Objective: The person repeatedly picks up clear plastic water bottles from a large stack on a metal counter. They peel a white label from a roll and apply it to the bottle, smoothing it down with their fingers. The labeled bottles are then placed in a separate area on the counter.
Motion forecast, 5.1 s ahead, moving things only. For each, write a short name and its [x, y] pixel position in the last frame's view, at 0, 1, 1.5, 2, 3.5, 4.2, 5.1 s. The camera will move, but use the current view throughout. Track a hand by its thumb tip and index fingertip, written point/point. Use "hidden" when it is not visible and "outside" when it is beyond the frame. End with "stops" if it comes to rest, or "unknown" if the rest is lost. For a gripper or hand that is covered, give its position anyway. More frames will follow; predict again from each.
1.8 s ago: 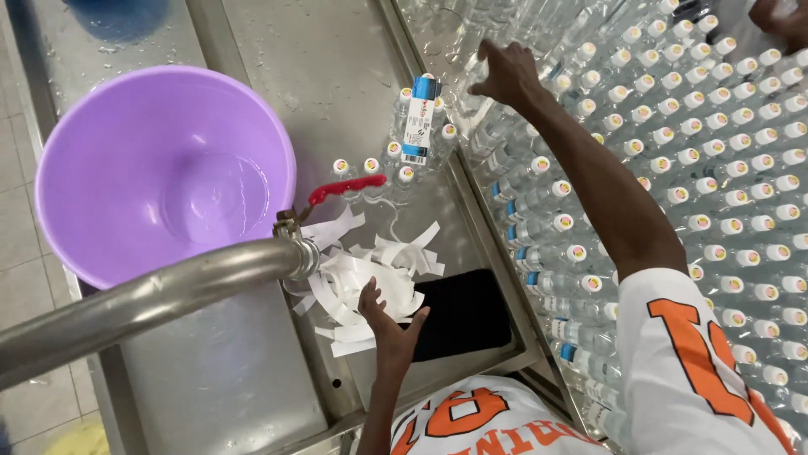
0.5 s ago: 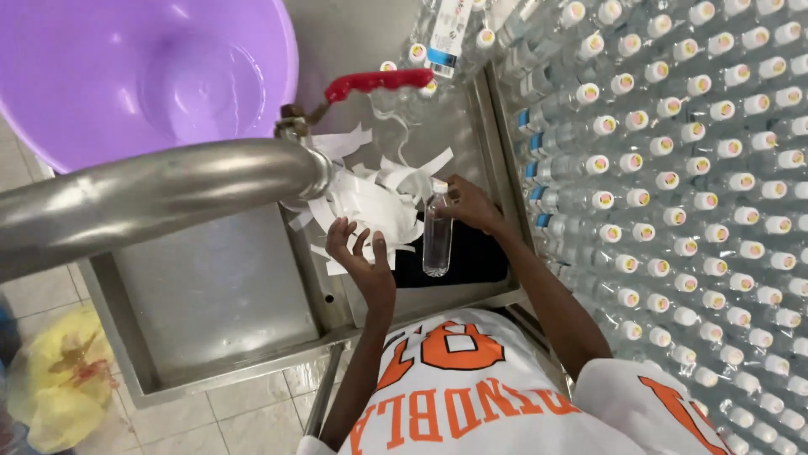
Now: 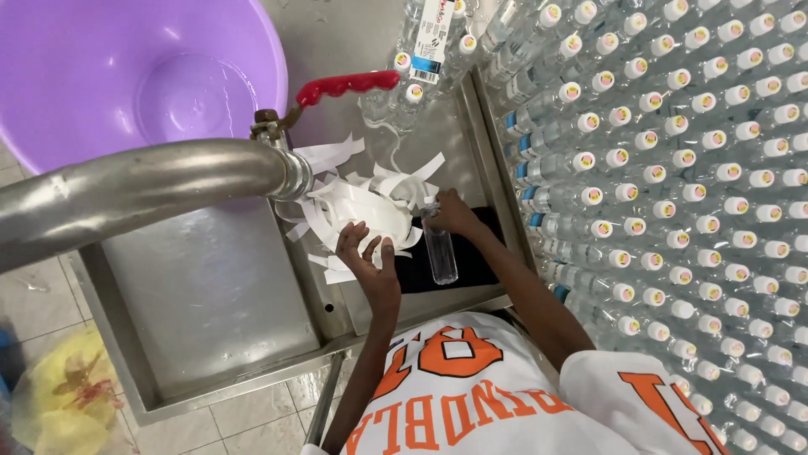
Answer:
clear plastic water bottle: [439, 245] [458, 271] stops
blue and white bottle label: [432, 35] [432, 48] [444, 277] [439, 256] [440, 245] [434, 248] [471, 270]
left hand: [387, 239]/[362, 226] [390, 237]/[371, 220] [443, 256]/[430, 232] [422, 256]/[417, 242] [407, 248]/[404, 231] [415, 246]/[405, 225] [485, 283]/[485, 266]
right hand: [422, 222]/[437, 196] [449, 91]/[439, 77] [467, 244]/[474, 211] [482, 261]/[503, 231] [520, 269]/[518, 268] [462, 378]/[459, 376] [494, 275]/[499, 262]

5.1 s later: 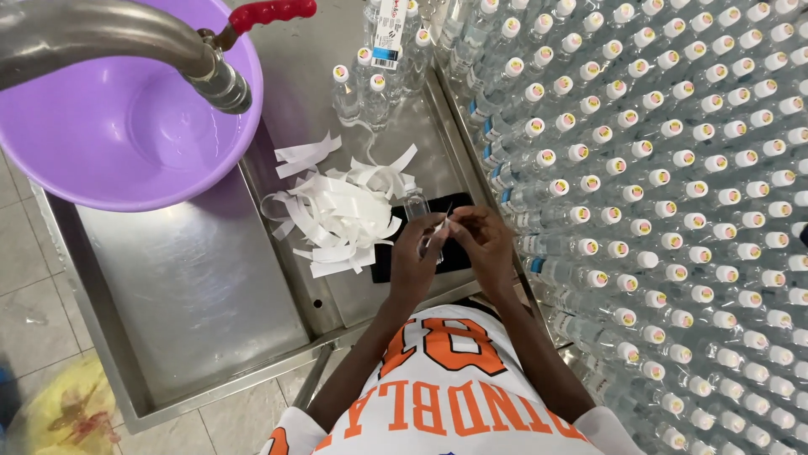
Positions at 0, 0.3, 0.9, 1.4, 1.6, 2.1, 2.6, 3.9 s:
blue and white bottle label: [438, 231] [434, 231] [448, 202] [469, 196] [461, 202] [475, 193] [401, 238] [431, 247]
left hand: [445, 231]/[444, 217] [423, 220]/[434, 217] [323, 203]/[332, 204] [401, 212]/[395, 185] [437, 220]/[433, 192] [345, 213]/[328, 185] [391, 229]/[390, 221] [413, 249]/[405, 253]
right hand: [453, 224]/[457, 212] [439, 230]/[445, 224] [493, 208]/[500, 208] [489, 199]/[493, 195] [487, 201]/[492, 198] [494, 200]/[494, 198] [442, 256]/[434, 259] [452, 246]/[454, 248]

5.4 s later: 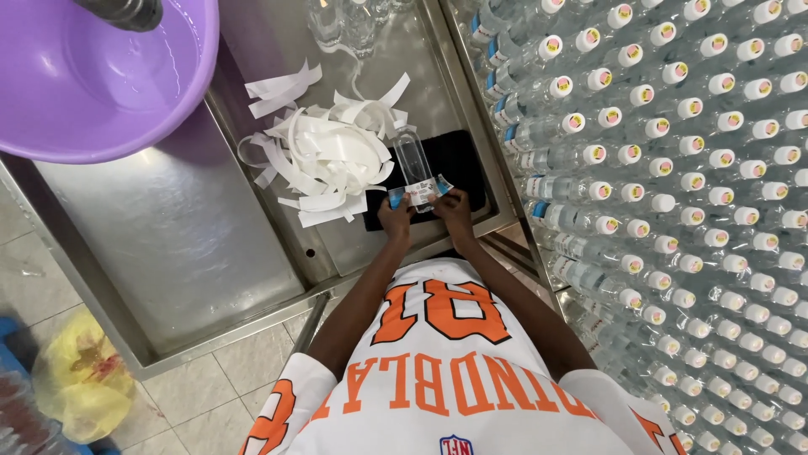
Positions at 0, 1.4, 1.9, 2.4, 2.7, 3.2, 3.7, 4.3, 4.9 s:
clear plastic water bottle: [414, 166] [403, 186] [474, 153] [451, 178] [418, 146] outside outside hidden hidden
blue and white bottle label: [420, 192] [443, 197] [440, 160] [429, 181] [406, 165] outside hidden hidden hidden
clear plastic water bottle: [326, 25] [326, 25] [326, 25] [326, 25] [326, 25] [326, 25] [326, 25] [314, 11] [409, 136]
left hand: [408, 193]/[401, 196] [406, 149]/[380, 140] [471, 178]/[433, 125] [448, 186]/[429, 155] [434, 178]/[408, 145] [379, 158]/[361, 136] [387, 159]/[378, 141] [413, 176]/[410, 156] [350, 162]/[344, 152]
right hand: [428, 192]/[447, 191] [438, 190]/[439, 175] [475, 157]/[522, 110] [458, 206]/[479, 136] [456, 181]/[442, 119] outside outside outside [400, 70]/[399, 59]

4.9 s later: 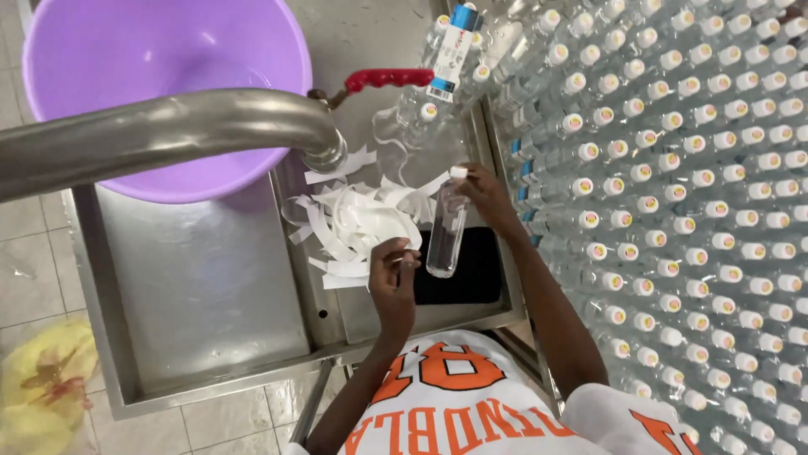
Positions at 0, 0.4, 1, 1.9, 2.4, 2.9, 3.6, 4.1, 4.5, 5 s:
clear plastic water bottle: [447, 226] [432, 258] [436, 258] [433, 253] [446, 262] stops
blue and white bottle label: [452, 53] [452, 53] [452, 53] [452, 53] [455, 45] [463, 104] [490, 270] [510, 293] [518, 293] [469, 260]
left hand: [407, 252]/[404, 243] [408, 249]/[402, 240] [403, 249]/[398, 240] [398, 243]/[394, 234] [401, 242]/[399, 234] [402, 238]/[402, 226] [477, 260]/[481, 252] [501, 280]/[506, 268] [500, 281]/[507, 269] [438, 240]/[438, 225]
right hand: [456, 176]/[454, 166] [432, 221]/[429, 209] [440, 213]/[439, 200] [438, 213]/[430, 202] [448, 97]/[445, 80] [478, 113]/[473, 109] [484, 278]/[501, 254] [510, 288]/[515, 274] [527, 285]/[526, 277] [519, 290]/[519, 287]

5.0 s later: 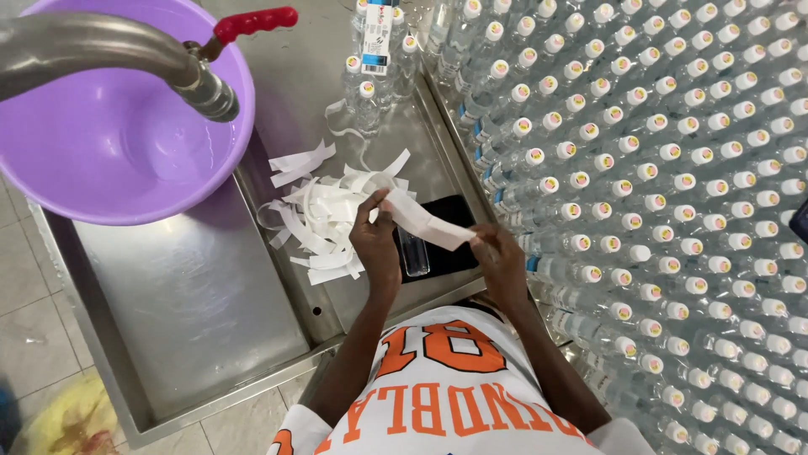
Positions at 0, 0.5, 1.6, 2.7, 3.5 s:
blue and white bottle label: [427, 221] [433, 238] [434, 200] [392, 237] [417, 254]
white label backing strip: hidden hidden [357, 199] [332, 201] hidden
left hand: [387, 204]/[386, 191] [431, 214]/[421, 194] [331, 201]/[343, 202] [385, 237]/[385, 245] [406, 262]/[406, 264]
right hand: [474, 237]/[476, 236] [451, 217]/[451, 213] [485, 206]/[480, 205] [440, 264]/[435, 257] [434, 257]/[435, 259]

